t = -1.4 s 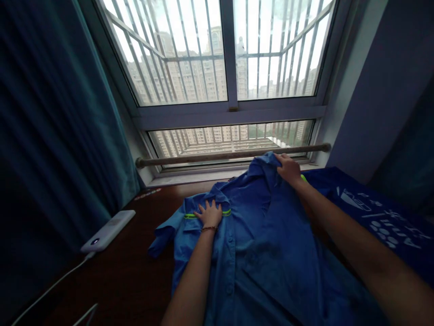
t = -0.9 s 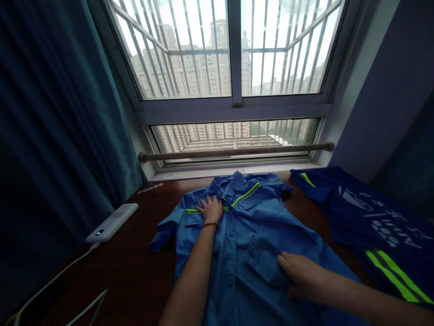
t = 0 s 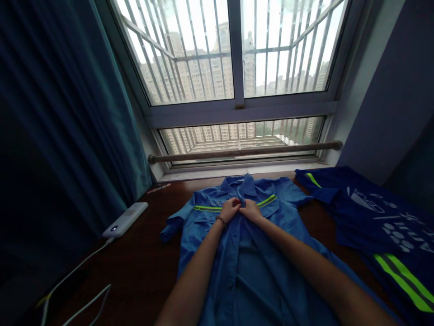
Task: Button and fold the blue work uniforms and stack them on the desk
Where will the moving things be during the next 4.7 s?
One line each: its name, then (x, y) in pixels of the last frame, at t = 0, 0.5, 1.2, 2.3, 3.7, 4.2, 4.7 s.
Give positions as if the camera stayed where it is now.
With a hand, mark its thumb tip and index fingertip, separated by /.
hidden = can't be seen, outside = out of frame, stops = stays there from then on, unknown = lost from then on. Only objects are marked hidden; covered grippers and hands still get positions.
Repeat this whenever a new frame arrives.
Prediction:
right hand: (239, 209)/(240, 208) (256, 187)/(256, 190) (249, 191)/(248, 192) (238, 212)/(233, 208) (244, 206)/(241, 205) (246, 202)/(243, 207) (243, 201)/(240, 207)

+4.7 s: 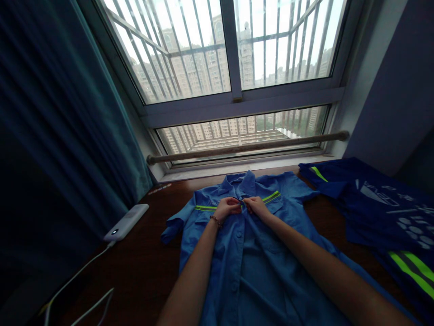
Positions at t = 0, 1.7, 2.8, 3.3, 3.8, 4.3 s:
left hand: (242, 206)/(239, 203) (239, 199)/(236, 202) (238, 205)/(235, 201) (235, 198)/(232, 196) stops
right hand: (244, 199)/(242, 205) (242, 202)/(241, 201) (243, 213)/(240, 212) (242, 218)/(240, 216) (240, 223)/(237, 219) (241, 232)/(237, 230)

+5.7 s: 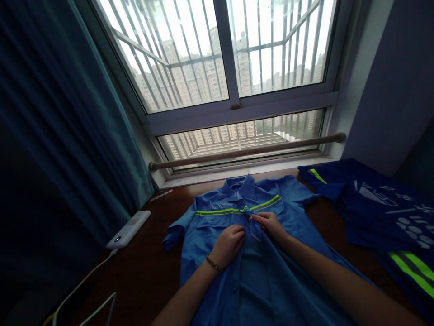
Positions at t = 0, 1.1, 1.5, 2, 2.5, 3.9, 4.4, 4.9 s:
left hand: (244, 239)/(249, 237) (244, 236)/(241, 233) (244, 234)/(242, 233) (248, 234)/(242, 235) (243, 232)/(237, 231) (242, 237)/(245, 239) (246, 239)/(243, 237) (242, 241)/(244, 235)
right hand: (253, 215)/(250, 220) (248, 232)/(244, 238) (247, 234)/(245, 237) (248, 236)/(247, 237) (243, 235)/(245, 234) (247, 232)/(250, 236) stops

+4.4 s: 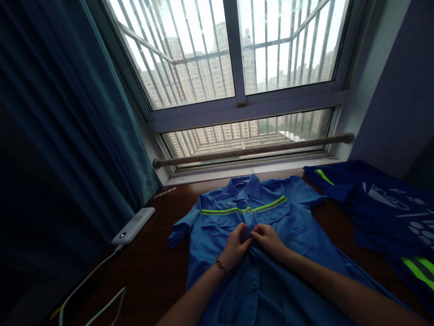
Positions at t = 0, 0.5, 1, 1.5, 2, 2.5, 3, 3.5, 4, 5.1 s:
left hand: (252, 239)/(249, 237) (249, 241)/(250, 235) (252, 236)/(245, 230) (252, 223)/(249, 220) unknown
right hand: (251, 233)/(253, 236) (250, 233)/(254, 237) (259, 263)/(256, 252) (270, 267)/(267, 266) (268, 221)/(268, 221) (261, 229)/(263, 231) (263, 229)/(263, 232) (258, 245)/(255, 233) (263, 248)/(255, 245) (263, 238)/(260, 242)

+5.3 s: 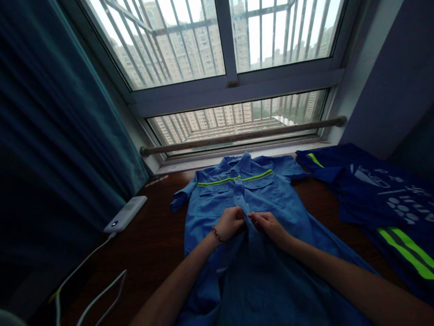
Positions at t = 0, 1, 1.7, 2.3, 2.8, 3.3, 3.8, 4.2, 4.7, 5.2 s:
light blue work shirt with neon chest stripe: (249, 232) (249, 231) (249, 231) (249, 232) (249, 232) (249, 232) (249, 232) (249, 231) (244, 219) (242, 219)
left hand: (245, 222)/(243, 222) (254, 214)/(249, 219) (251, 213)/(245, 217) (250, 213)/(243, 215) (251, 215)/(243, 213) (253, 219)/(246, 211) (253, 224)/(248, 215) (252, 222)/(248, 214) (241, 197)/(237, 193) (226, 219)/(225, 213)
right hand: (252, 214)/(254, 227) (254, 219)/(253, 219) (252, 215)/(254, 216) (251, 215)/(254, 218) (253, 215)/(256, 217) (252, 216)/(256, 217) (253, 216)/(255, 218) (241, 254)/(248, 238) (245, 229)/(241, 222) (240, 245)/(237, 225)

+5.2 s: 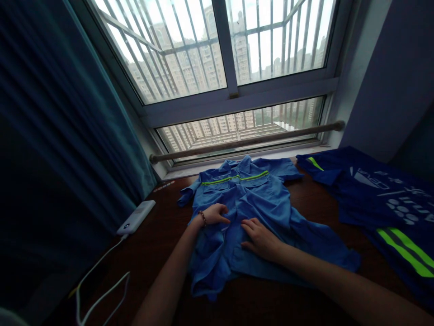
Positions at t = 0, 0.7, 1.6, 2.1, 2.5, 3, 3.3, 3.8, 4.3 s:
left hand: (229, 221)/(228, 215) (215, 236)/(219, 233) (246, 237)/(248, 232) (251, 234)/(251, 234) (249, 236)/(249, 232) (248, 231)/(244, 230) (247, 228)/(246, 228) (247, 223)/(245, 226) (246, 224)/(242, 224)
right hand: (243, 245)/(239, 226) (236, 231)/(241, 223) (263, 219)/(260, 214) (254, 220)/(250, 219) (252, 231)/(243, 229) (248, 227)/(246, 227) (248, 228)/(247, 225) (248, 227)/(250, 221) (249, 225)/(251, 224)

